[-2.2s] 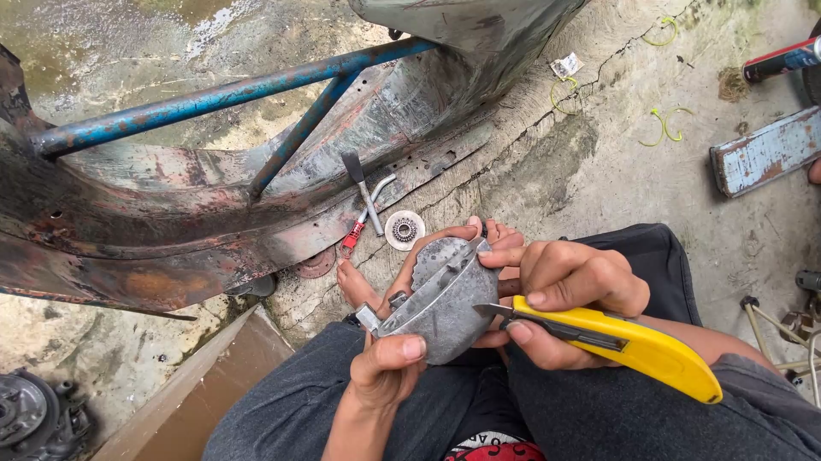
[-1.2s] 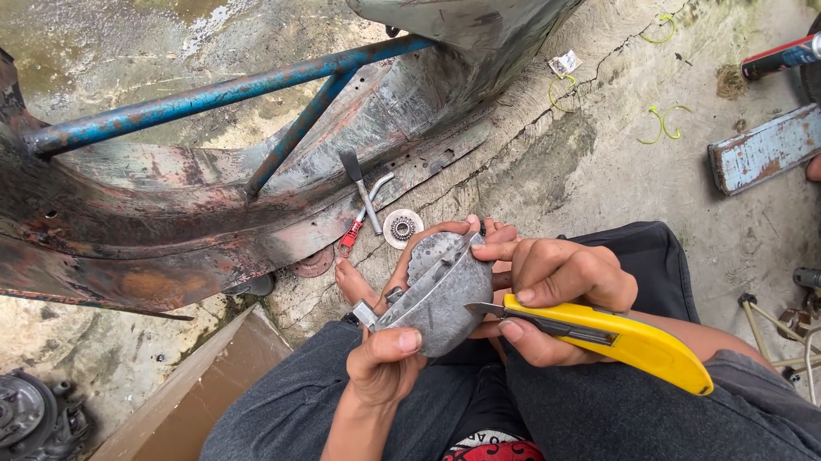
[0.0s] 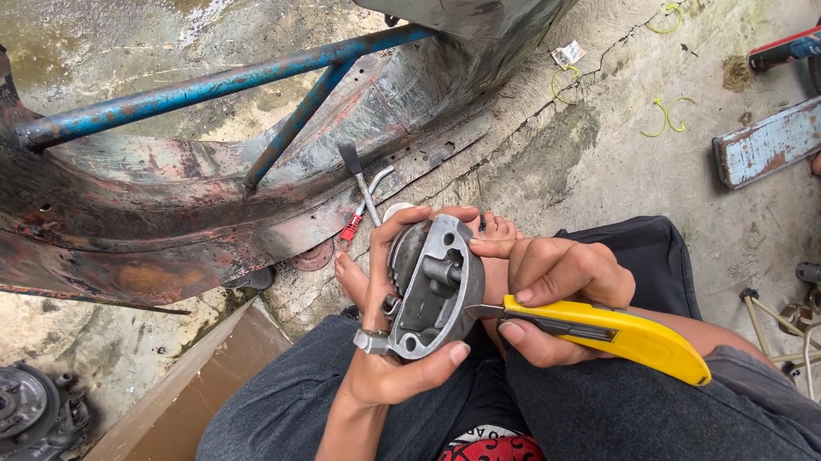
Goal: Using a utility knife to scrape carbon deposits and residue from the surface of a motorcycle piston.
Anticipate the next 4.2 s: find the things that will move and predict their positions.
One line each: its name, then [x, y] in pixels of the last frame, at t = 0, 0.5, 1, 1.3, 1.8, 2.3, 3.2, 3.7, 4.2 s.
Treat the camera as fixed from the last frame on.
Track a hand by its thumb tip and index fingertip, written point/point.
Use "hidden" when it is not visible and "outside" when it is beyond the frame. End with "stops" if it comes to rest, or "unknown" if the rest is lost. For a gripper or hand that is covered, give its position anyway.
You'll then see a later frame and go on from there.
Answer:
yellow utility knife: [600, 332] [602, 340] [635, 325] [660, 277] [647, 280] [601, 306] [588, 286] [599, 286] [596, 289]
gray metal engine part with round notched plate: [430, 289] [433, 300] [453, 314] [461, 333] [468, 345] [477, 351] [468, 317] [458, 314] [462, 296]
left hand: [458, 356]/[425, 207] [454, 375]/[433, 212] [481, 381]/[446, 210] [463, 411]/[457, 260] [452, 424]/[467, 289] [450, 419]/[470, 276] [460, 389]/[461, 253] [443, 370]/[478, 262] [457, 352]/[430, 223]
right hand: [511, 324]/[535, 305] [519, 337]/[543, 317] [551, 312]/[596, 287] [572, 275]/[604, 228] [627, 312]/[580, 225] [546, 337]/[524, 250] [537, 283]/[539, 221] [547, 279]/[550, 219] [544, 277]/[535, 227]

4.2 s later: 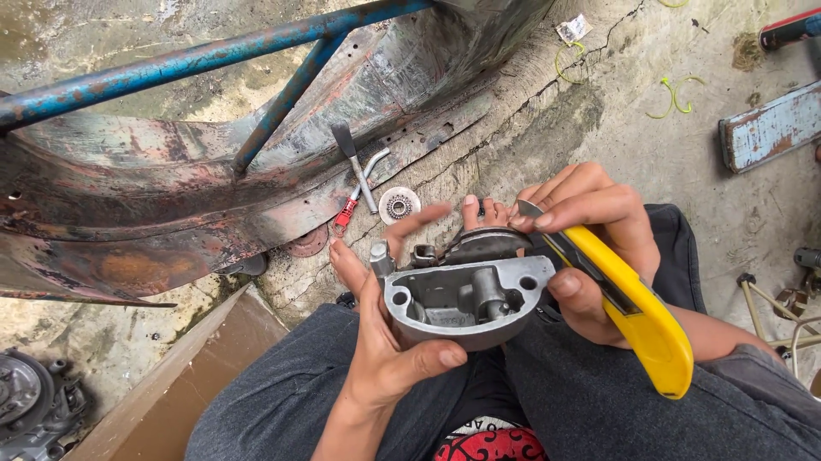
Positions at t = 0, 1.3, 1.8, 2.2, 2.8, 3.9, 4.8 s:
yellow utility knife: [616, 289] [616, 279] [619, 289] [619, 291] [629, 289] [589, 304] [582, 292]
gray metal engine part with round notched plate: [470, 295] [464, 274] [470, 297] [469, 298] [476, 293] [468, 319] [453, 308]
left hand: [464, 356]/[434, 214] [474, 307]/[492, 299] [482, 329]/[442, 404] [476, 329]/[436, 396] [485, 322]/[490, 353] [390, 261]/[477, 220] [382, 259]/[470, 228]
right hand: [559, 275]/[549, 220] [524, 252]/[475, 173] [540, 276]/[481, 222] [542, 279]/[487, 223] [551, 268]/[491, 215] [492, 303]/[458, 273] [485, 317]/[517, 257]

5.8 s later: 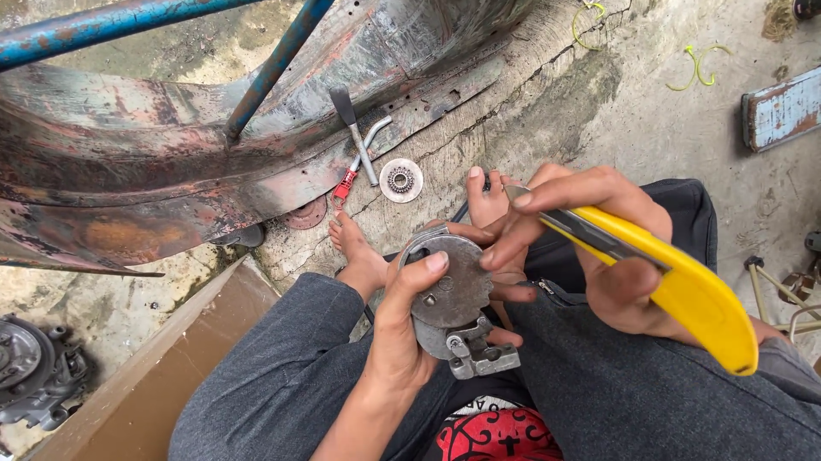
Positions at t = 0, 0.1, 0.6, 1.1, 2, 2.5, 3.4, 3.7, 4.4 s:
yellow utility knife: [641, 262] [634, 253] [662, 282] [660, 270] [662, 286] [652, 305] [658, 305] [654, 288] [651, 293]
gray metal engine part with round notched plate: [452, 298] [449, 296] [445, 302] [458, 327] [461, 329] [459, 319] [456, 314] [452, 310] [449, 308]
left hand: [437, 260]/[478, 228] [433, 260]/[478, 230] [424, 264]/[473, 243] [443, 295]/[484, 279] [450, 297]/[492, 286] [445, 288]/[484, 270] [439, 279]/[479, 263] [433, 275]/[471, 260] [431, 272]/[470, 254]
right hand: [654, 290]/[526, 204] [651, 258]/[544, 154] [564, 306]/[565, 244] [571, 294]/[549, 260] [555, 309]/[540, 284] [529, 319]/[520, 305] [529, 315]/[520, 300] [537, 288]/[528, 274] [527, 300]/[519, 283]

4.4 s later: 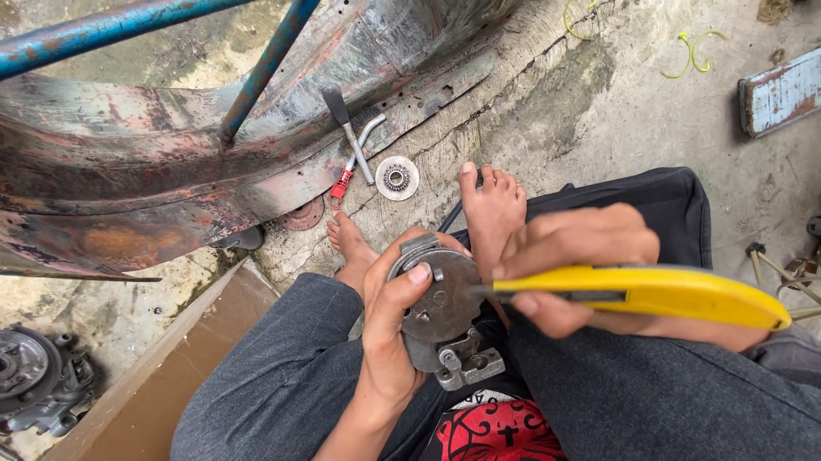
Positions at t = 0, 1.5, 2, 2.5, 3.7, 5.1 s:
yellow utility knife: [635, 289] [615, 300] [621, 302] [618, 296] [626, 285] [631, 287]
gray metal engine part with round notched plate: [439, 309] [435, 295] stops
left hand: [419, 274]/[459, 254] [420, 259]/[452, 242] [423, 262]/[459, 244] stops

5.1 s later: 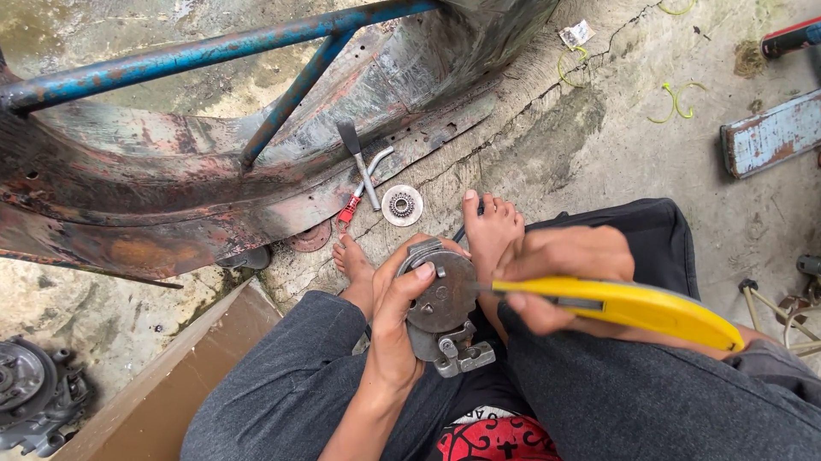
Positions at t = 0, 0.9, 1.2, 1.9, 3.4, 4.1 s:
right hand: [509, 300]/[510, 288] [513, 285]/[509, 267] [509, 314]/[506, 301] [511, 302]/[510, 285] [511, 306]/[508, 293] [510, 302]/[512, 291]

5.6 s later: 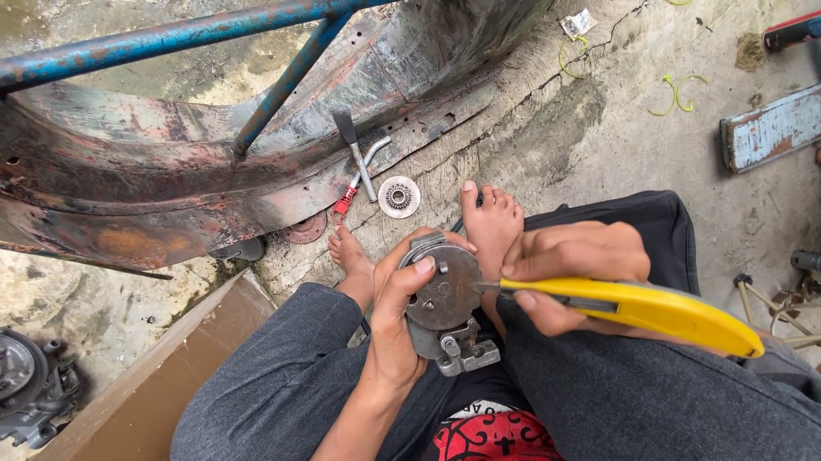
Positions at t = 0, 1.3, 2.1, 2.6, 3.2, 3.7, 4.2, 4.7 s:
yellow utility knife: [626, 305] [629, 298] [623, 309] [621, 287] [620, 290] [620, 299] [620, 316] [617, 320]
right hand: [518, 295]/[520, 282] [519, 289]/[524, 281] [513, 303]/[511, 294] [521, 271]/[519, 254] [511, 280]/[515, 269] [516, 288]/[514, 275] [511, 307]/[506, 298] [507, 308]/[500, 299]

